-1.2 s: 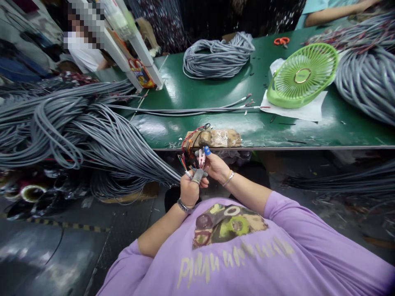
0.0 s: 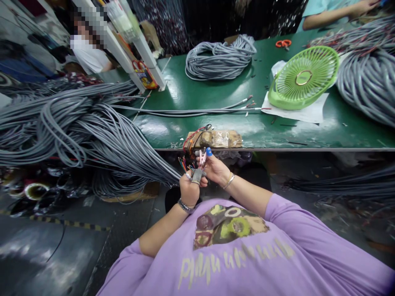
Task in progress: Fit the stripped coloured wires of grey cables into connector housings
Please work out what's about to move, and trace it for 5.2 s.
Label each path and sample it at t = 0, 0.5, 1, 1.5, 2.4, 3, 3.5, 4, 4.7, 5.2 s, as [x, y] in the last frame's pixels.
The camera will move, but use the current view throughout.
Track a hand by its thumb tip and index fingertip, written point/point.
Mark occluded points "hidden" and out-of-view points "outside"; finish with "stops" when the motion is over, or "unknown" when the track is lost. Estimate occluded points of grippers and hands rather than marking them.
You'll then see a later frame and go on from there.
left hand: [200, 171]/[202, 175] [197, 176]/[199, 179] [206, 178]/[206, 186] [199, 172]/[203, 177] [199, 174]/[203, 181] [200, 175]/[203, 182] [198, 170]/[201, 174] [201, 169]/[204, 173] [197, 173]/[199, 175] [199, 170]/[200, 172]
right hand: [207, 145]/[200, 156] [208, 155]/[202, 168] [199, 173]/[203, 174] [206, 147]/[198, 157] [211, 160]/[203, 168] [201, 172]/[203, 173] [207, 151]/[203, 161] [206, 144]/[197, 156] [210, 145]/[199, 158] [205, 145]/[200, 155]

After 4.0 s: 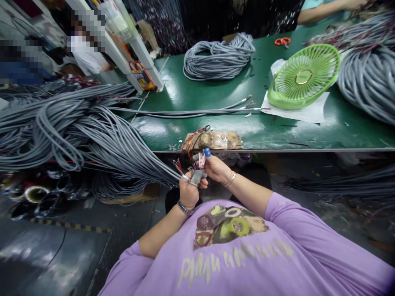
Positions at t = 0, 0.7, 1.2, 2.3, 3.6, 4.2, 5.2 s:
left hand: [200, 172]/[203, 176] [196, 176]/[198, 178] [198, 173]/[199, 175] [191, 176]/[197, 182] [199, 176]/[203, 185] [198, 174]/[202, 178] [198, 178]/[202, 181]
right hand: [205, 146]/[196, 159] [209, 147]/[198, 160] [204, 148]/[199, 158] [202, 173]/[198, 176] [200, 173]/[203, 175] [204, 156]/[204, 164] [205, 149]/[195, 161]

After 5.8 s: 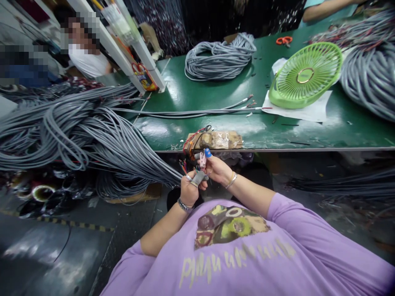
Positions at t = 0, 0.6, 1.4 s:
bundle of grey cables with stripped coloured wires: [122, 144] [123, 143] [117, 151]
right hand: [205, 147]/[199, 157] [209, 146]/[199, 158] [215, 161]/[211, 167]

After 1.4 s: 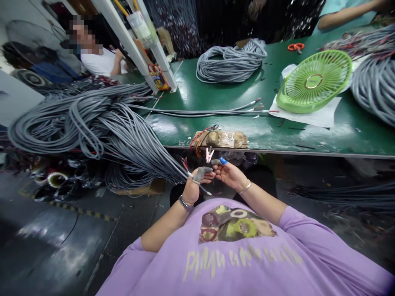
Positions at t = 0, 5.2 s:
bundle of grey cables with stripped coloured wires: [133, 141] [170, 156]
left hand: [203, 170]/[210, 171] [212, 192]/[212, 196]
right hand: [220, 158]/[216, 164] [207, 189]/[210, 185]

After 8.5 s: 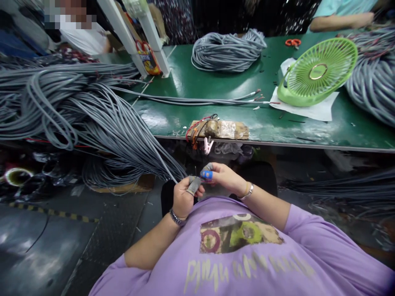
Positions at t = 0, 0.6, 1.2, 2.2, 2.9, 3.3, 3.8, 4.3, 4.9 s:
bundle of grey cables with stripped coloured wires: [118, 126] [118, 125] [120, 123] [121, 123] [123, 122] [121, 122] [127, 116] [130, 115] [128, 118]
left hand: [199, 180]/[202, 187] [196, 178]/[199, 187] [201, 181]/[202, 189] [202, 179]/[202, 191] [201, 180]/[203, 190] [196, 174]/[197, 183] [207, 159]/[208, 167] [209, 160]/[209, 167] [208, 162]/[208, 171]
right hand: [203, 172]/[206, 174] [204, 173]/[208, 173] [197, 177]/[203, 175] [202, 172]/[206, 173] [202, 174]/[205, 174] [211, 157]/[211, 162] [213, 134]/[203, 148] [213, 132]/[203, 144] [211, 136]/[203, 146]

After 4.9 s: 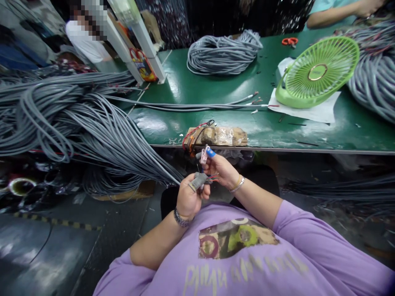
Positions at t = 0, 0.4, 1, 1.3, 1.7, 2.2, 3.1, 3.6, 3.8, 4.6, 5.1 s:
left hand: [205, 174]/[205, 183] [204, 171]/[205, 177] [201, 173]/[203, 180] [201, 171]/[202, 179] [201, 171]/[202, 177] [196, 174]/[199, 179] [200, 169]/[201, 174] [201, 179]/[202, 184] [201, 183]/[203, 190] [207, 181]/[210, 189] [205, 183]/[209, 190]
right hand: [208, 146]/[200, 156] [208, 142]/[201, 153] [207, 146]/[200, 155] [209, 144]/[200, 155] [210, 142]/[201, 154] [206, 149]/[200, 156] [208, 142]/[200, 151] [212, 150]/[204, 166] [206, 171]/[206, 178] [208, 181]/[209, 180] [203, 179]/[208, 178]

